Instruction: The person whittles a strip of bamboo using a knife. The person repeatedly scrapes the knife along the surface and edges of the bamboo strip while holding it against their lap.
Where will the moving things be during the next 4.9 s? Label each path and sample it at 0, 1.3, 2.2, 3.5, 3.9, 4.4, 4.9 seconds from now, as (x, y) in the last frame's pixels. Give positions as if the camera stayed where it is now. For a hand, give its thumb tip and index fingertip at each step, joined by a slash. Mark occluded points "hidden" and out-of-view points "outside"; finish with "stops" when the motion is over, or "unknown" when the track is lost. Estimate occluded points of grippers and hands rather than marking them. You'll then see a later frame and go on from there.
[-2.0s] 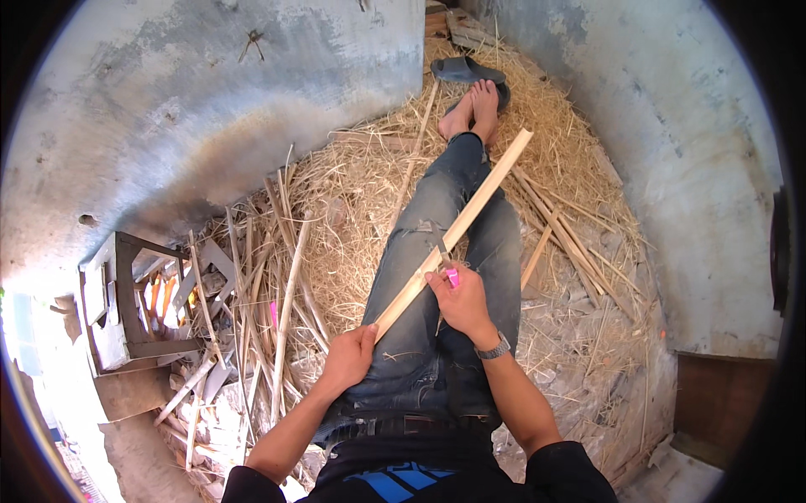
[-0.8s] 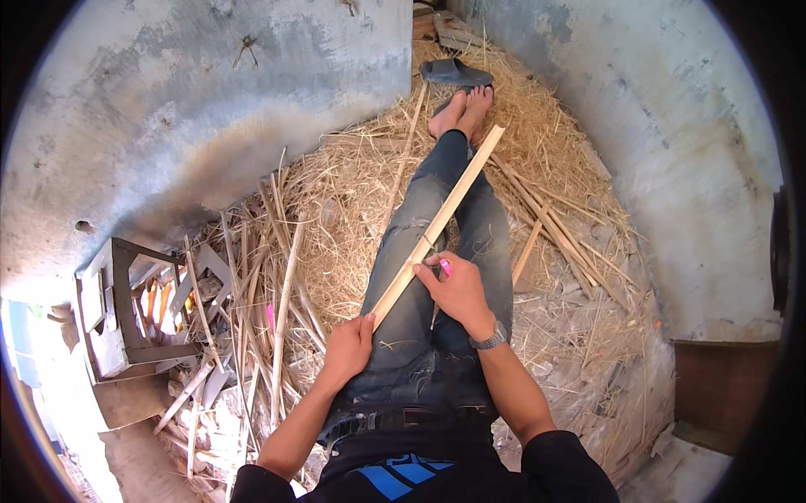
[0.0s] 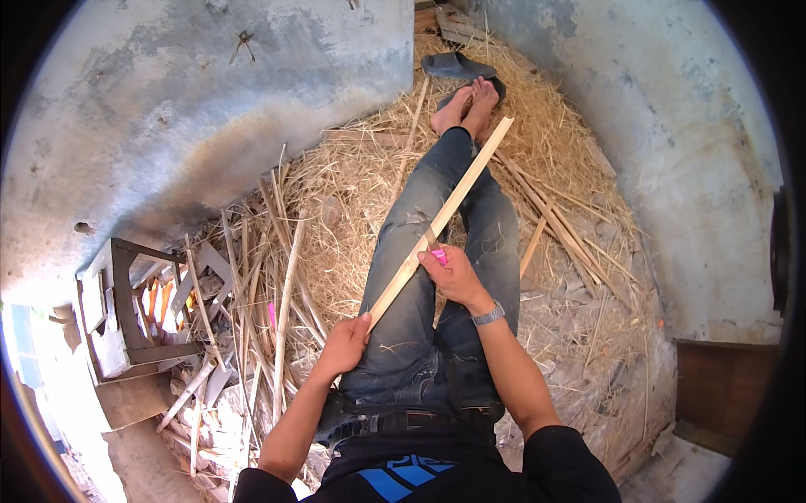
knife with pink handle: (435, 246) (435, 244) (431, 245) (451, 274) (434, 273) (425, 257) (441, 234)
left hand: (367, 313)/(364, 343) (371, 313)/(368, 332) (372, 314)/(369, 332) (367, 307)/(363, 339) (366, 303)/(360, 333) (370, 303)/(365, 335) (371, 305)/(369, 324)
right hand: (419, 254)/(429, 270) (416, 257)/(419, 258) (417, 259)/(421, 263) (435, 270)/(444, 280) (419, 266)/(436, 281) (421, 260)/(441, 274) (438, 236)/(437, 265)

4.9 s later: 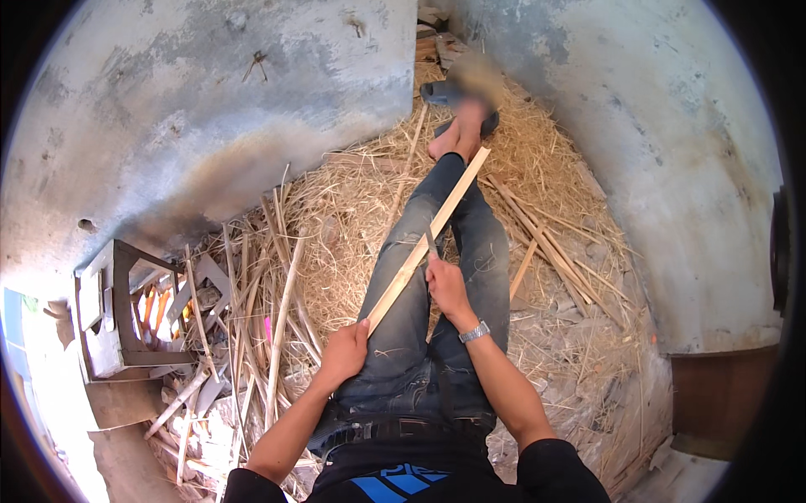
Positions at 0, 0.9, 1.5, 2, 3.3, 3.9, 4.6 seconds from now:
flat bamboo strip: (412, 263) (413, 267) (413, 265) (410, 266) (410, 261) (405, 263) (399, 279)
knife with pink handle: (433, 253) (440, 248) (448, 245) (485, 243) (424, 275) (415, 277) (448, 221)
left hand: (366, 320)/(364, 339) (369, 325)/(362, 340) (368, 324)/(363, 338) (367, 323)/(363, 340) (362, 319)/(357, 347) (358, 320)/(353, 351) (344, 346)/(339, 376)
right hand: (431, 254)/(430, 282) (424, 251)/(435, 256) (430, 255)/(437, 251) (459, 245)/(465, 249) (419, 276)/(429, 280) (413, 273)/(431, 281) (448, 228)/(464, 238)

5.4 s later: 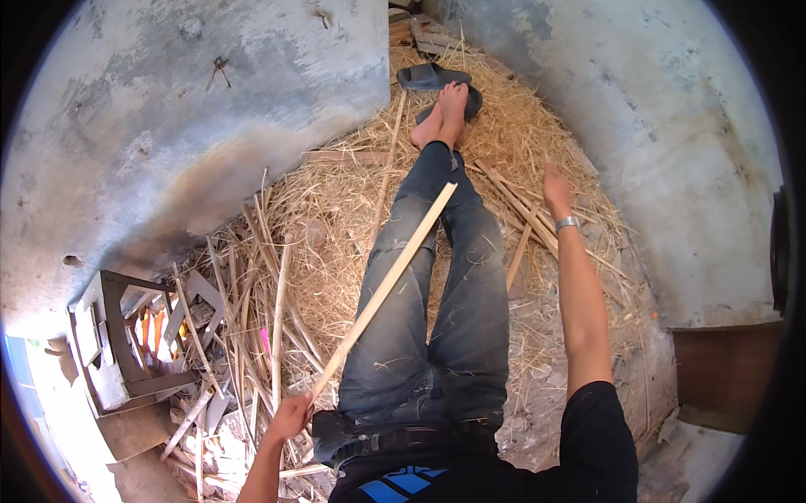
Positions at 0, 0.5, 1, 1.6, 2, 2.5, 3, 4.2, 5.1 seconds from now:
flat bamboo strip: (375, 302) (386, 270) (392, 255) (379, 279) (378, 296) (366, 297) (360, 300) (354, 320) (362, 305)
knife with pink handle: (550, 174) (427, 220) (416, 279) (444, 239) (486, 195) (484, 189) (448, 191) (434, 264) (405, 303)
left hand: (308, 393)/(307, 419) (339, 342)/(339, 358) (349, 325)/(348, 342) (339, 352)/(340, 370) (331, 371)/(330, 387) (312, 373)/(311, 385) (348, 325)/(344, 323) (344, 341)/(349, 347) (355, 328)/(356, 334)
right hand: (546, 163)/(544, 178) (429, 224)/(439, 246) (413, 282)/(435, 290) (441, 243)/(463, 246) (481, 201)/(493, 209) (464, 188)/(481, 208) (426, 200)/(440, 203) (427, 268)/(444, 275) (400, 309)/(418, 311)

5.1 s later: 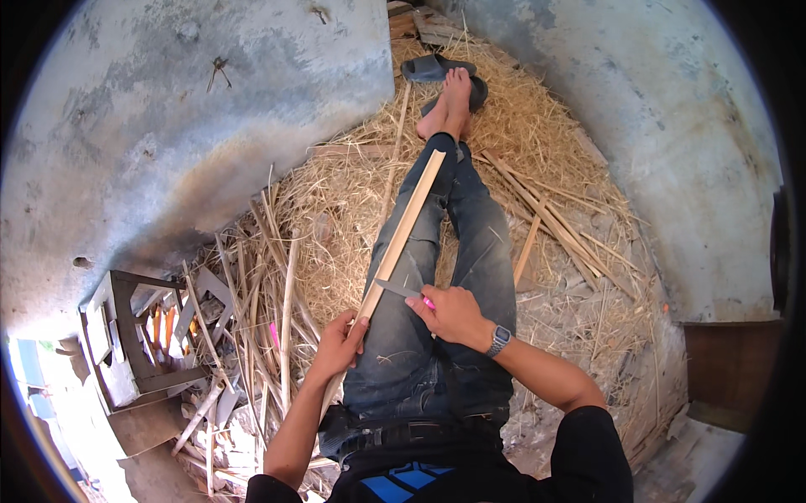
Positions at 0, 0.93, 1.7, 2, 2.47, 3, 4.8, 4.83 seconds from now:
knife with pink handle: (416, 297) (417, 304) (424, 311) (434, 306) (454, 280) (418, 295) stops
left hand: (365, 321)/(367, 327) (367, 320)/(368, 327) (369, 314)/(373, 325) (369, 314)/(373, 325) (366, 315)/(371, 326) (373, 315)/(365, 318) (352, 312)/(349, 323) (353, 311)/(348, 323)
right hand: (410, 303)/(429, 305) (410, 307)/(430, 315) (401, 323)/(408, 322) (411, 319)/(414, 317) (435, 292)/(437, 302) (411, 299)/(435, 305) stops

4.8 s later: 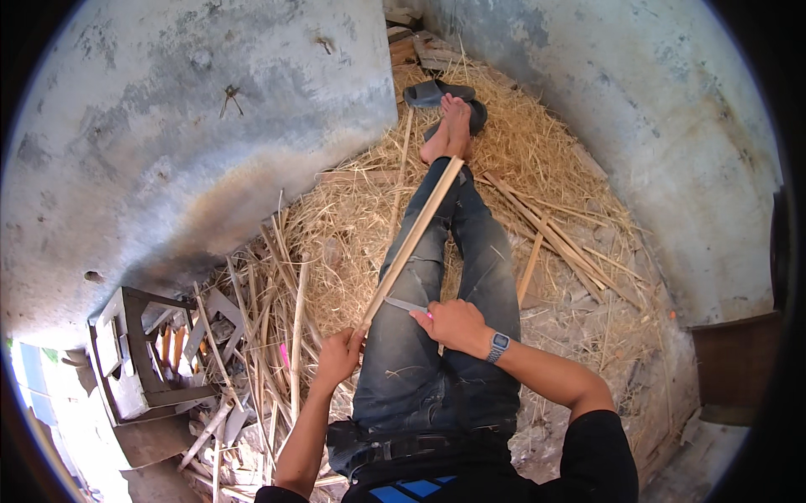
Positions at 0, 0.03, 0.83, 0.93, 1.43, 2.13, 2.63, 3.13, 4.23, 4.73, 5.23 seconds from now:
flat bamboo strip: (374, 308) (372, 309) (380, 318) (380, 318) (387, 315) (385, 336) (391, 347) (374, 328) (374, 294) (378, 309) (381, 329)
knife with pink handle: (422, 311) (422, 311) (424, 308) (427, 304) (423, 304) (452, 248) (553, 181) (512, 182) (432, 299) (451, 256) (471, 240)
left hand: (362, 330)/(358, 341) (362, 329)/(358, 342) (378, 329)/(375, 350) (375, 332)/(373, 351) (382, 331)/(381, 354) (380, 351)/(381, 375) (362, 381)/(362, 406) (361, 366)/(360, 381) (380, 318)/(378, 326) (383, 342)/(373, 348) (383, 360)/(377, 367)
right hand: (415, 316)/(438, 321) (416, 315)/(439, 320) (418, 313)/(443, 313) (418, 311)/(444, 309) (416, 308)/(444, 305) (450, 249)/(474, 248) (521, 178)/(532, 188) (499, 182)/(501, 198) (425, 306)/(452, 305) (443, 260)/(470, 262) (463, 247)/(487, 256)

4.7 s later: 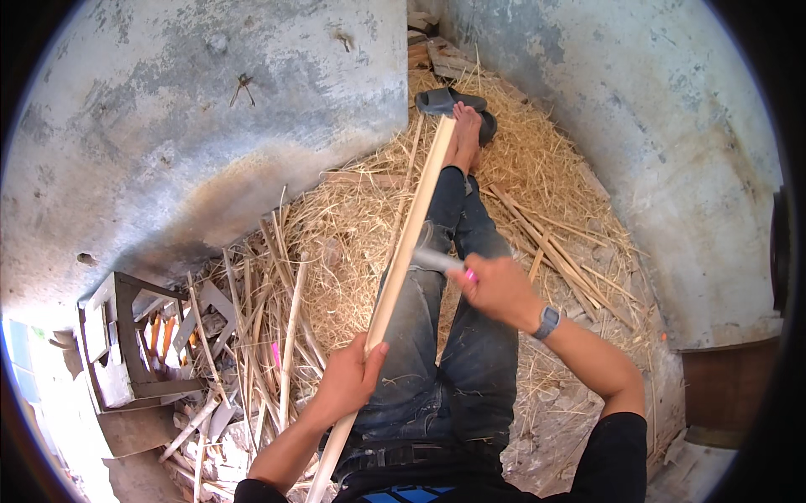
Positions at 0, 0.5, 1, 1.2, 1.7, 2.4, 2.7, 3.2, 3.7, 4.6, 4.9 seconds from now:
flat bamboo strip: (382, 317) (384, 337) (393, 356) (386, 370) (374, 365) (383, 363) (414, 364) (391, 308) (394, 313) (387, 325) (422, 375)
knife with pink handle: (460, 268) (481, 253) (497, 239) (509, 223) (543, 185) (534, 195) (509, 201) (472, 293) (474, 277) (475, 270) (563, 149)
left hand: (386, 351)/(374, 355) (385, 369)/(376, 375) (392, 386)/(383, 391) (384, 399)/(378, 403) (372, 398)/(367, 405) (379, 399)/(374, 400) (408, 400)/(407, 391) (395, 334)/(405, 311) (396, 343)/(406, 348) (385, 361)/(398, 365) (407, 407)/(417, 413)
right hand: (452, 272)/(477, 275) (473, 260)/(495, 271) (488, 247)/(510, 256) (507, 218)/(526, 232) (525, 174)/(531, 198) (508, 185)/(510, 190) (484, 210)/(476, 224) (457, 305)/(487, 305) (462, 281)/(497, 283) (453, 288)/(496, 279) (549, 154)/(565, 184)

